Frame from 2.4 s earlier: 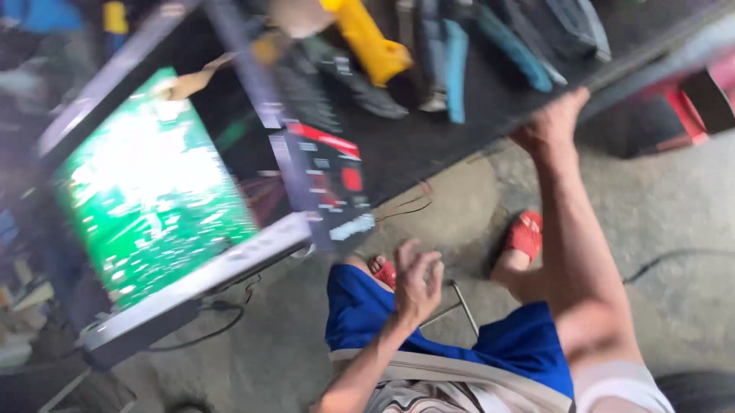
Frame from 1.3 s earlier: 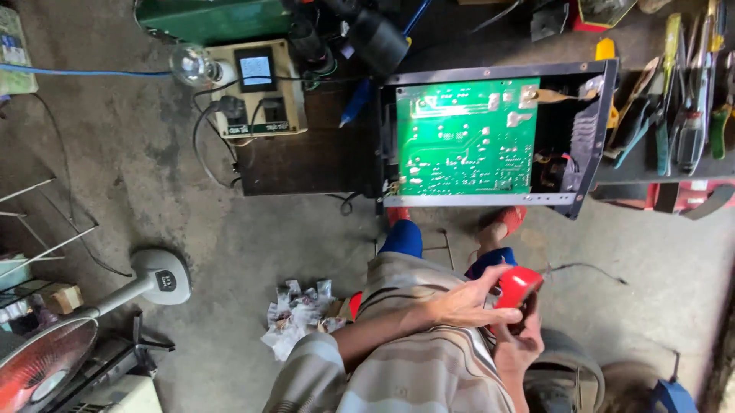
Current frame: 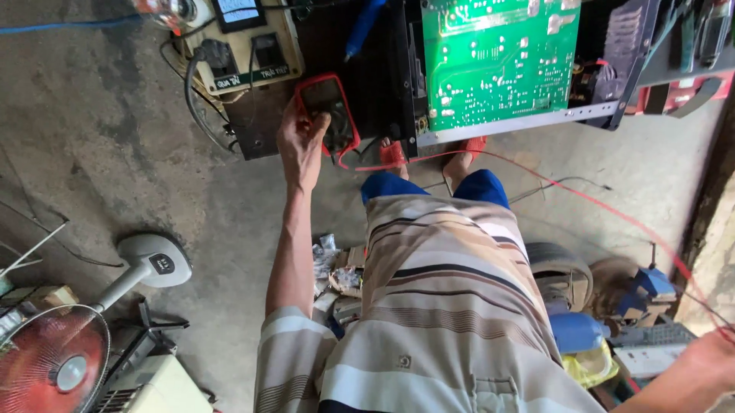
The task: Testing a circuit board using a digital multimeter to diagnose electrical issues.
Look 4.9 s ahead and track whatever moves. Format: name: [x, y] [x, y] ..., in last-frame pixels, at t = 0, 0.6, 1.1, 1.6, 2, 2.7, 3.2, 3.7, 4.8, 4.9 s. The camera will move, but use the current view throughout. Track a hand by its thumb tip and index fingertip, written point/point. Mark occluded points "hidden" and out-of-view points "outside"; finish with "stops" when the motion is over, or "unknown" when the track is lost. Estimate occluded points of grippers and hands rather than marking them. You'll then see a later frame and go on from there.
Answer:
red-tipped test probe: hidden [700, 277] [649, 243] [602, 236] [568, 210] [530, 215] [520, 218] [496, 210] [435, 163] [449, 165]
black-tipped test probe: hidden [707, 272] [658, 231] [619, 221] [585, 192] [548, 192] [541, 196] [528, 187] [589, 160] [584, 155]
left hand: [327, 113]/[308, 96] [335, 122]/[335, 116] [334, 123]/[336, 112] [334, 122]/[336, 112] [332, 121]/[336, 114] [335, 121]/[337, 115] [336, 120]/[338, 113] [451, 211]/[445, 205] [445, 166]/[443, 143] [462, 164]/[458, 143]
right hand: outside [697, 287]/[718, 274] [629, 274]/[642, 259] [593, 269]/[603, 257] [570, 247]/[566, 235] [533, 248]/[534, 234] [525, 248]/[523, 237] [504, 237]/[511, 229] [662, 190]/[602, 166] [663, 176]/[599, 162]

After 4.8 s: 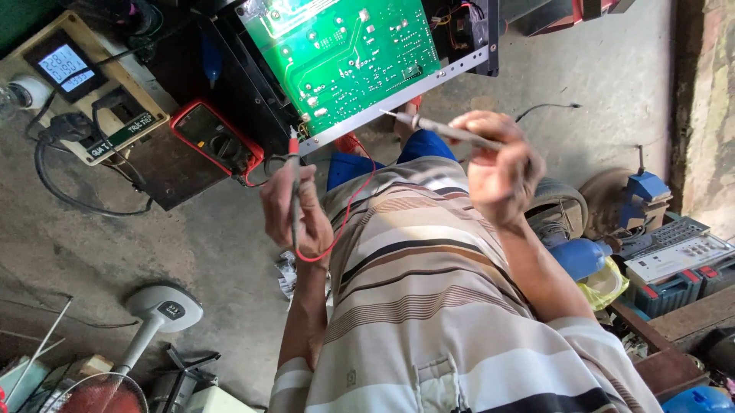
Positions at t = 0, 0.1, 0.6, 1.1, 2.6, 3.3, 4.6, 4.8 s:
red-tipped test probe: [294, 184] [309, 182] [337, 165] [191, 189] [53, 131] [223, 263] [85, 145] [149, 184]
black-tipped test probe: [450, 131] [446, 125] [438, 104] [449, 106] [551, 89] [530, 128] [441, 166] [435, 153]
black gooseneck work lamp: hidden hidden hidden hidden [155, 75] [162, 79] [140, 88] [134, 91]
left hand: [306, 182]/[294, 162] [321, 176]/[311, 155] [354, 160]/[341, 141] [235, 155]/[184, 170] [110, 92]/[62, 116] [216, 245]/[238, 263] [51, 132]/[92, 120] [178, 158]/[172, 166]
right hand: [520, 145]/[469, 131] [522, 128]/[465, 128] [456, 112]/[442, 111] [477, 114]/[448, 107] [518, 95]/[529, 92] [531, 142]/[514, 145] [465, 176]/[427, 163] [461, 173]/[427, 154]

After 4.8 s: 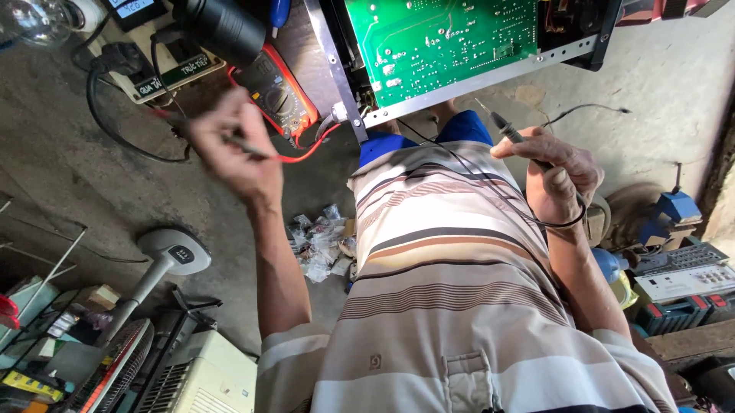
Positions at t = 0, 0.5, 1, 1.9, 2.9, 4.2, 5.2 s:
red-tipped test probe: [212, 134] [264, 118] [257, 114] [432, 117] [442, 100] stops
black-tipped test probe: [525, 147] [517, 137] [520, 111] [510, 93] stops
left hand: [243, 110]/[238, 118] [282, 102]/[288, 101] [283, 100]/[284, 109] [443, 123]/[432, 96] [449, 103]/[446, 77] [445, 107]/[443, 75] [447, 100]/[444, 77]
right hand: [556, 175]/[511, 146] [550, 161]/[502, 136] [498, 119]/[513, 90] [488, 84]/[499, 77] [483, 81]/[495, 79] [487, 81]/[493, 71] [486, 79]/[494, 77]

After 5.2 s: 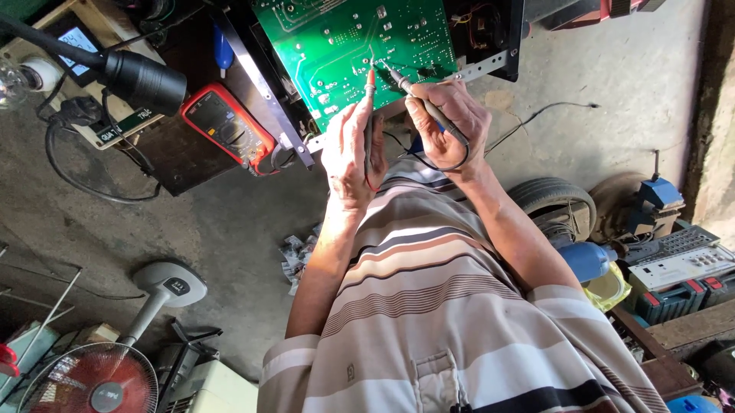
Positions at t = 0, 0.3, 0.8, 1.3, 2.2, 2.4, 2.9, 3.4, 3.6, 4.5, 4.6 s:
red-tipped test probe: [369, 120] [367, 119] [366, 119] [369, 119] [366, 120] [366, 120] [368, 122] [368, 122] [359, 132] [325, 148] [323, 152]
black-tipped test probe: [427, 106] [425, 105] [430, 106] [428, 105] [428, 107] [429, 106] [427, 107] [429, 108] [427, 111] [387, 129] [384, 130]
left hand: [377, 120]/[368, 100] [379, 121]/[366, 99] [378, 117]/[367, 93] [382, 122]/[371, 99] [380, 117]/[369, 95] [380, 118]/[369, 95] [372, 122]/[366, 96] [379, 120]/[369, 98] [368, 136]/[357, 112] [337, 143]/[323, 129] [334, 148]/[320, 134]
right hand: [408, 98]/[415, 95] [407, 100]/[412, 95] [410, 98]/[417, 93] [410, 96]/[414, 93] [409, 97]/[415, 93] [410, 98]/[415, 94] [412, 99]/[413, 91] [412, 101]/[417, 97] [409, 104]/[416, 101] [363, 124]/[366, 117] [362, 124]/[366, 118]

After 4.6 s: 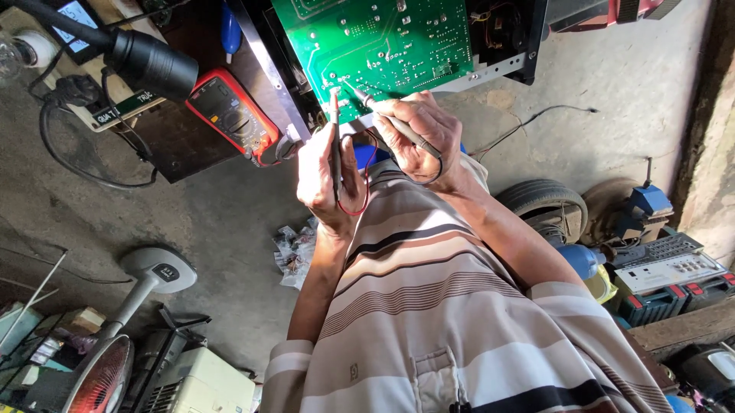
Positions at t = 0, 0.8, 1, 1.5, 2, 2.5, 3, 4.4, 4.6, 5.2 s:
right hand: [376, 117]/[382, 112] [372, 114]/[378, 110] [368, 116]/[375, 111] [363, 115]/[368, 107] [366, 112]/[371, 108] [363, 114]/[370, 110] [362, 114]/[369, 108] [363, 114]/[366, 110] [366, 114]/[370, 110] [377, 113]/[381, 111]

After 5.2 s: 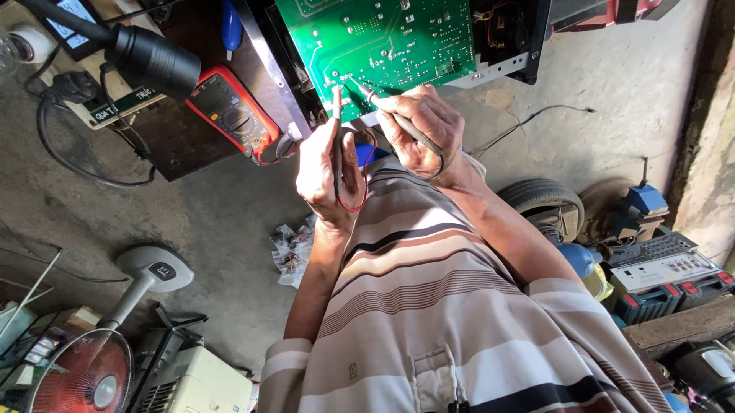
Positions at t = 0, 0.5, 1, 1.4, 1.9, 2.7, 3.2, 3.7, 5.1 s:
red-tipped test probe: [338, 140] [342, 137] [341, 135] [340, 151] [385, 155] [376, 165] [429, 123] [396, 115] [389, 112]
black-tipped test probe: [402, 120] [399, 119] [399, 119] [410, 119] [389, 172] [380, 182] [318, 200] [330, 149] [331, 141]
left hand: [347, 137]/[335, 118] [352, 133]/[340, 113] [351, 129]/[337, 112] [354, 157]/[341, 136] [406, 178]/[390, 133] [408, 199]/[384, 147] [339, 198]/[333, 170] [340, 137]/[335, 119] [339, 137]/[337, 117]
right hand: [380, 110]/[384, 109] [377, 109]/[379, 107] [380, 108]/[382, 105] [394, 117]/[392, 113] [387, 198]/[375, 161] [375, 162]/[364, 163] [400, 113]/[409, 98] [377, 107]/[379, 102] [371, 102]/[371, 95]

